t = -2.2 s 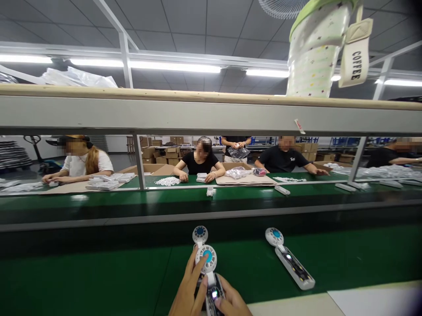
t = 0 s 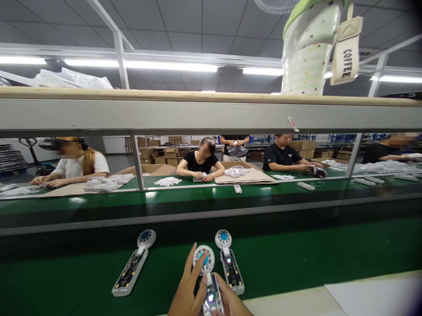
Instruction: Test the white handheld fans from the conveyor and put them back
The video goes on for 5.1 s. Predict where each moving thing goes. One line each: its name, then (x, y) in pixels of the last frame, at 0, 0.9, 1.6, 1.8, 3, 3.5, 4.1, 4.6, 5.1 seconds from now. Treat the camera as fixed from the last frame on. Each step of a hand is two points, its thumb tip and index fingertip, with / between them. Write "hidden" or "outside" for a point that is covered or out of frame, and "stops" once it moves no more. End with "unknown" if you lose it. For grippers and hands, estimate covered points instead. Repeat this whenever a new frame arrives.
white handheld fan: (208, 283) (231, 249) (218, 242) stops
white handheld fan: (229, 262) (204, 264) (211, 267) (221, 276) (208, 286) (208, 287) (208, 287) (209, 287) (221, 264)
left hand: (202, 273)/(206, 252) (210, 287)/(203, 252) (213, 292)/(209, 257) (221, 310)/(220, 269) (204, 274)/(209, 255) (203, 273)/(208, 256) (204, 273)/(208, 255) (203, 273)/(208, 255) (206, 274)/(207, 253)
right hand: (215, 315)/(203, 275) (231, 261)/(240, 241) (220, 280)/(215, 262) (223, 277)/(218, 260) (213, 303)/(201, 280) (214, 312)/(201, 277) (215, 315)/(200, 278) (214, 315)/(200, 277) (222, 287)/(227, 249)

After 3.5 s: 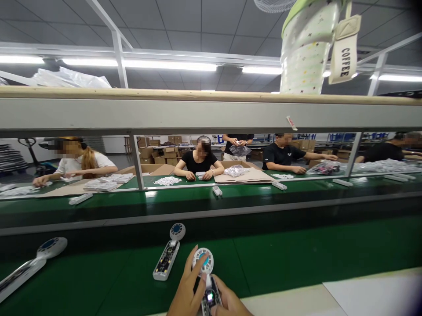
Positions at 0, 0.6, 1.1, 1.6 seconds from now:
white handheld fan: (208, 285) (208, 285) (208, 285) (220, 263)
right hand: (214, 310)/(201, 276) (214, 314)/(200, 277) (213, 313)/(200, 276) (222, 285)/(226, 248)

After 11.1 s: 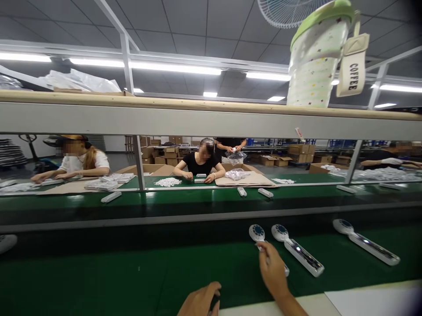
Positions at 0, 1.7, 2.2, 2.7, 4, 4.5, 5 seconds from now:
white handheld fan: (266, 249) (211, 283) (211, 283) (213, 286) (216, 282) (228, 262) (206, 261)
white handheld fan: (297, 251) (297, 251) (297, 251) (297, 251) (297, 251) (187, 259) (180, 258)
left hand: (214, 303)/(222, 290) (198, 289)/(209, 262) (200, 287)/(209, 261) (194, 285)/(208, 260) (197, 283)/(209, 261) (198, 269)/(188, 251) (184, 255)/(165, 254)

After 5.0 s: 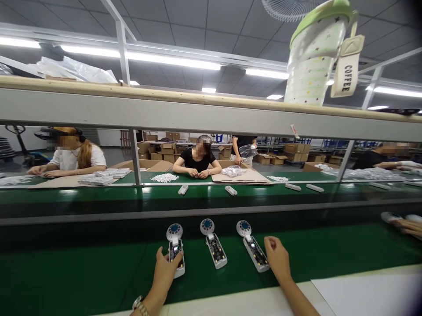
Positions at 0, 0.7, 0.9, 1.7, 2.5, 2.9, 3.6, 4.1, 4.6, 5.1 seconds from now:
white handheld fan: (176, 250) (181, 261) (179, 265) (189, 268) (193, 266) (192, 264) (198, 267) stops
white handheld fan: (253, 247) (237, 250) (237, 254) (228, 276) (227, 275) (236, 265) (229, 271) stops
left hand: (180, 248)/(161, 246) (195, 269)/(190, 254) (196, 276)/(194, 258) (202, 292)/(201, 270) (203, 291)/(203, 262) (205, 279)/(198, 259) (202, 270)/(198, 260) (204, 271)/(199, 260) stops
right hand: (265, 238)/(263, 240) (230, 266)/(238, 248) (235, 265)/(240, 247) (237, 279)/(229, 258) (236, 279)/(229, 256) (227, 279)/(229, 257) (227, 268)/(224, 257) stops

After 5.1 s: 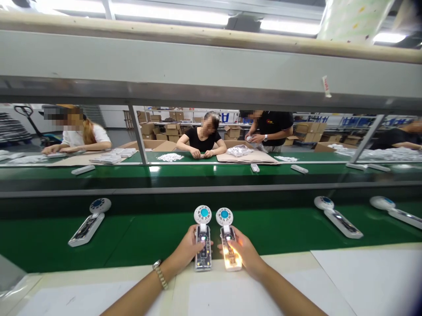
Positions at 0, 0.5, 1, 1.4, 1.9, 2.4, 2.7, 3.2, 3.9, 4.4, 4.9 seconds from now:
white handheld fan: (202, 238) (204, 238) (204, 238) (205, 239) (205, 238) (204, 241) (192, 254) (195, 229) (132, 235) stops
white handheld fan: (228, 240) (228, 240) (227, 240) (227, 241) (226, 240) (229, 243) (243, 255) (231, 226) (214, 227) (202, 220) (202, 220)
white handheld fan: (338, 218) (338, 218) (338, 218) (338, 218) (338, 218) (338, 218) (338, 218) (338, 218) (251, 223) (214, 261) (214, 257)
left hand: (208, 240)/(204, 229) (208, 240)/(204, 229) (208, 244)/(204, 229) (208, 244)/(204, 229) (208, 243)/(205, 228) (207, 242)/(206, 226) (196, 221)/(204, 244) (196, 226)/(190, 214) (202, 248)/(213, 240) (201, 242)/(213, 229) (198, 243)/(210, 225)
right hand: (226, 237)/(226, 228) (226, 238)/(226, 226) (225, 244)/(226, 225) (225, 243)/(226, 225) (224, 244)/(226, 225) (229, 239)/(225, 228) (241, 220)/(231, 245) (236, 224)/(241, 211) (246, 223)/(252, 221) (215, 262)/(207, 246) (216, 261)/(206, 247)

